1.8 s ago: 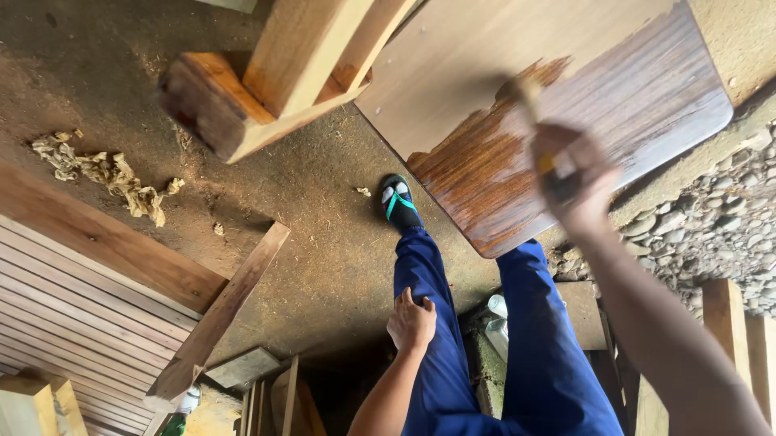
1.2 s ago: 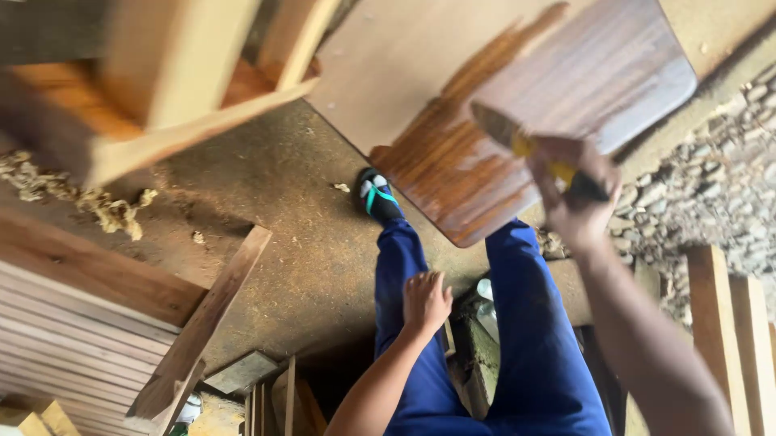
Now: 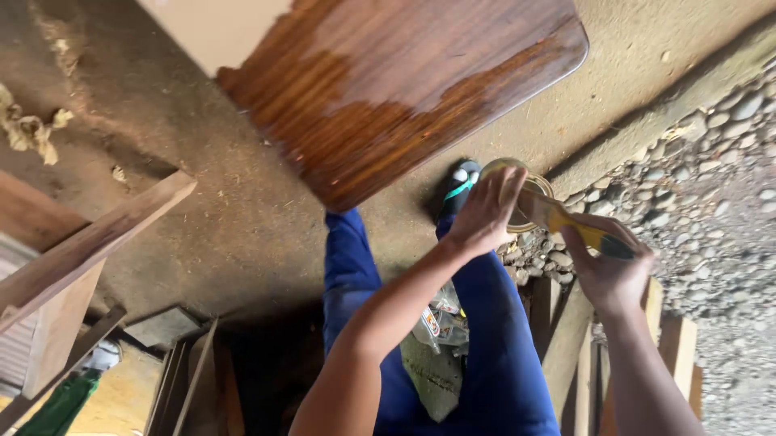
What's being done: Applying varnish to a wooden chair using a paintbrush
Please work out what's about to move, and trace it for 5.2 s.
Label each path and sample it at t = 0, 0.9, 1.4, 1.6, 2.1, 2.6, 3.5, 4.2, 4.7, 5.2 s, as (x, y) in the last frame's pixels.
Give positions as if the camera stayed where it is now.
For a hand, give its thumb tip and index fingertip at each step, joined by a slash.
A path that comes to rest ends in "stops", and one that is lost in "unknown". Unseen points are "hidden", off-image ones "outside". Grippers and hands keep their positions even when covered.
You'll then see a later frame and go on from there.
yellow-handled paintbrush: (567, 222) (214, 332) (328, 101) (354, 49) outside outside (72, 149) outside outside outside
open varnish can with yellow label: (519, 196) (244, 198) (32, 183) outside outside outside outside (23, 280) (22, 276) (25, 274)
left hand: (504, 220)/(521, 171) (288, 240)/(186, 155) (99, 234)/outside (41, 246)/outside (46, 285)/outside (49, 292)/outside (49, 311)/outside (76, 307)/outside (75, 304)/outside (79, 302)/outside
right hand: (569, 227)/(576, 218) (213, 303)/(203, 306) unknown

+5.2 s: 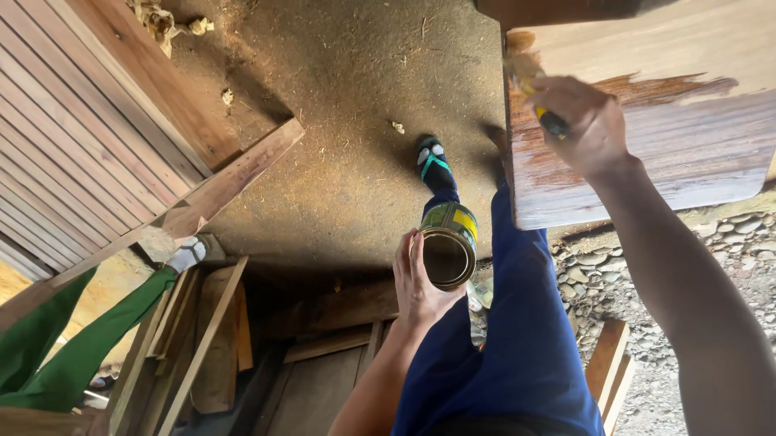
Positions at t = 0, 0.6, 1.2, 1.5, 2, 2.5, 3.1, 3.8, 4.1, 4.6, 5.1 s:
yellow-handled paintbrush: (535, 93) (557, 89) (565, 69) (566, 70) (688, 18) (537, 93) (631, 80) (691, 135) (594, 227) (681, 267) (716, 149)
open varnish can with yellow label: (447, 246) (451, 244) (462, 240) (463, 239) (479, 240) (492, 239) (491, 237) (507, 203) (546, 198) (587, 200) (566, 196)
left hand: (461, 271)/(419, 236) (464, 272)/(426, 232) (474, 267)/(435, 231) (474, 265)/(436, 230) (489, 268)/(451, 228) (498, 268)/(467, 221) (499, 263)/(465, 222) (516, 236)/(486, 179) (544, 225)/(551, 171) (574, 215)/(593, 172) (566, 228)/(546, 170)
right hand: (544, 97)/(526, 101) (551, 89)/(551, 88) (562, 71)/(578, 79) (581, 59)/(587, 68) (651, 13)/(662, 10) (540, 105)/(537, 100) (617, 79)/(626, 82) (696, 127)/(702, 126) (578, 222)/(592, 208) (672, 254)/(687, 264) (712, 150)/(731, 146)

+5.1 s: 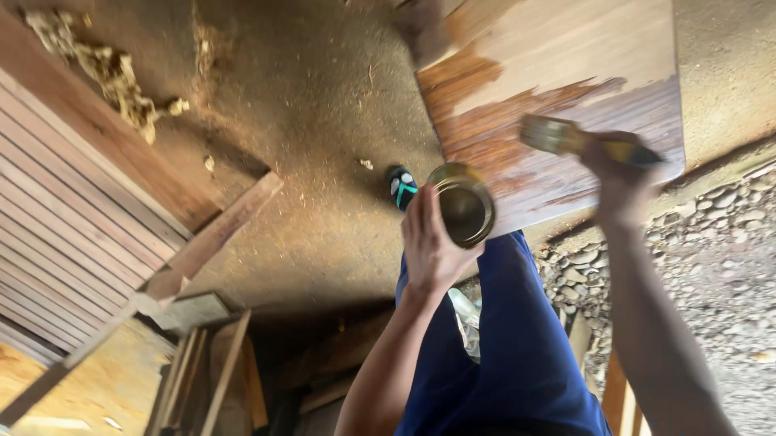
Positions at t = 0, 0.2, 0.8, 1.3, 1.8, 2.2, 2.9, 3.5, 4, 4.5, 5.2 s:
yellow-handled paintbrush: (587, 143) (572, 102) (545, 108) (491, 121) (494, 117) (531, 99) (522, 146) (512, 191) (662, 232) (709, 237) (737, 137)
open varnish can with yellow label: (462, 205) (441, 220) (419, 240) (408, 244) (422, 245) (430, 240) (453, 235) (470, 234) (546, 207) (607, 197) (592, 190)
left hand: (476, 233)/(433, 186) (454, 247)/(407, 202) (436, 265)/(384, 224) (428, 268)/(374, 229) (440, 271)/(389, 230) (447, 266)/(397, 224) (469, 263)/(422, 218) (483, 261)/(442, 214) (554, 257)/(545, 182) (591, 212)/(610, 167) (591, 230)/(574, 167)
right hand: (583, 144)/(597, 139) (571, 103)/(580, 100) (543, 115)/(543, 111) (494, 128)/(495, 127) (502, 122)/(504, 132) (529, 110)/(524, 114) (522, 149)/(520, 155) (516, 193)/(519, 196) (664, 234)/(676, 216) (694, 229)/(719, 232) (727, 141)/(751, 135)

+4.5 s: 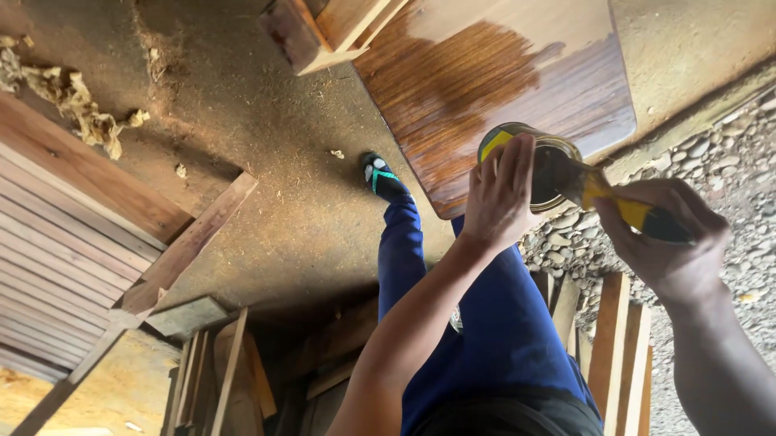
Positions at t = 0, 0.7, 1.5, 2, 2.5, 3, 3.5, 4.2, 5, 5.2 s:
yellow-handled paintbrush: (612, 200) (652, 92) (520, 54) (473, 73) (547, 59) (635, 37) (687, 29) outside (704, 1) (656, 33)
open varnish can with yellow label: (531, 167) (518, 162) (484, 191) (447, 174) (434, 163) (471, 168) (492, 170) (493, 175) (501, 174) (514, 176)
left hand: (521, 183)/(528, 138) (526, 200)/(493, 142) (496, 219)/(446, 176) (463, 204)/(412, 154) (451, 190)/(398, 145) (483, 199)/(438, 147) (503, 202)/(461, 151) (503, 206)/(463, 155) (510, 204)/(472, 152) (521, 205)/(486, 152)
right hand: (600, 193)/(619, 194) (643, 97)/(665, 89) (527, 63)/(526, 51) (476, 85)/(477, 79) (545, 70)/(544, 73) (647, 74)/(613, 78) (698, 36)/(664, 60) outside outside (679, 13)/(667, 21)

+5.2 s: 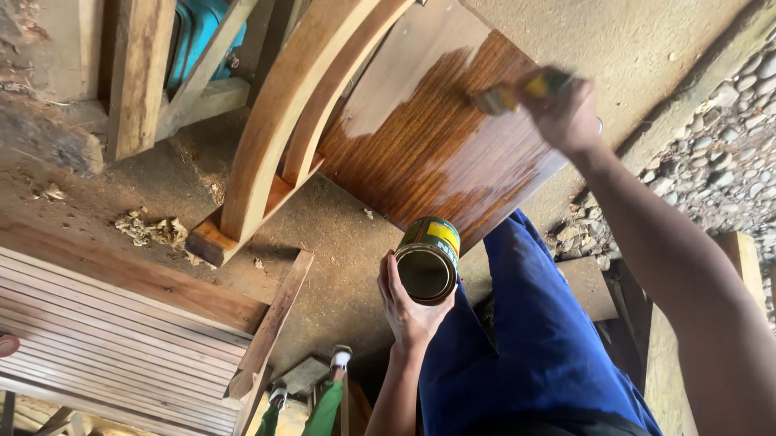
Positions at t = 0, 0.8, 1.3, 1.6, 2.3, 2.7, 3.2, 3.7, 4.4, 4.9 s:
yellow-handled paintbrush: (521, 90) (468, 207) (543, 203) (486, 251) (515, 267) (410, 144) (359, 184) (362, 160) (328, 187) (336, 155)
open varnish can with yellow label: (428, 260) (436, 257) (444, 218) (455, 215) (436, 207) (361, 244) (326, 286) (319, 287) (306, 294) (310, 293)
left hand: (450, 277)/(389, 256) (459, 279)/(400, 249) (477, 254)/(423, 203) (459, 232)/(441, 196) (438, 221)/(420, 188) (387, 264)/(326, 235) (354, 302)/(289, 282) (347, 305)/(282, 284) (336, 304)/(272, 295) (340, 305)/(276, 294)
right hand: (533, 68)/(527, 76) (471, 204)/(472, 200) (537, 200)/(545, 188) (469, 242)/(472, 239) (506, 252)/(508, 252) (413, 145)/(416, 138) (366, 190)/(373, 201) (368, 171)/(363, 173) (337, 185)/(324, 191) (338, 157)/(334, 170)

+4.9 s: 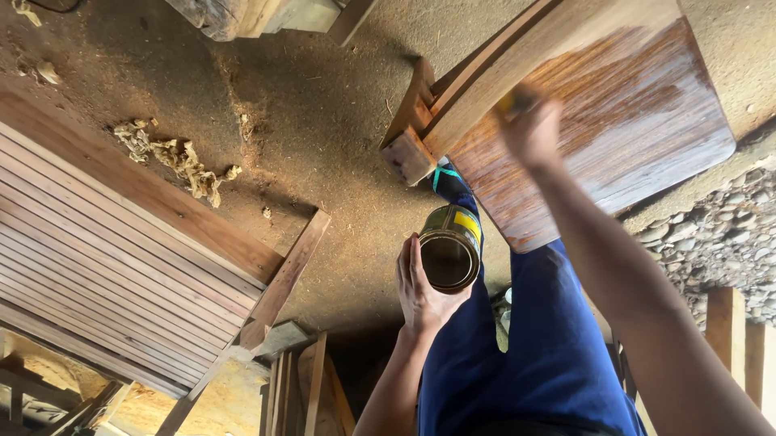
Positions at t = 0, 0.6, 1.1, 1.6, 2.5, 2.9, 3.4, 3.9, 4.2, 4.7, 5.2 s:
yellow-handled paintbrush: (512, 102) (564, 107) (655, 129) outside (640, 250) (687, 265) (763, 150) (695, 104) (766, 51) outside outside
open varnish can with yellow label: (449, 248) (450, 251) (463, 256) (508, 256) (584, 220) (594, 210) (593, 195) (586, 222) (603, 215) (596, 209) (589, 219)
left hand: (473, 269)/(415, 240) (469, 275)/(415, 237) (481, 283)/(430, 242) (524, 278)/(480, 239) (586, 240)/(590, 193) (583, 223)/(600, 183) (601, 238)/(578, 172) (602, 250)/(555, 206) (627, 237)/(570, 202) (615, 230)/(563, 199) (611, 239)/(553, 210)
right hand: (511, 105)/(503, 118) (561, 126)/(553, 131) (635, 139)/(643, 138) (771, 118)/(767, 118) (619, 239)/(624, 234) (694, 251)/(703, 265) (738, 160)/(766, 156) (699, 107)/(688, 110) (755, 48)/(761, 44) outside outside

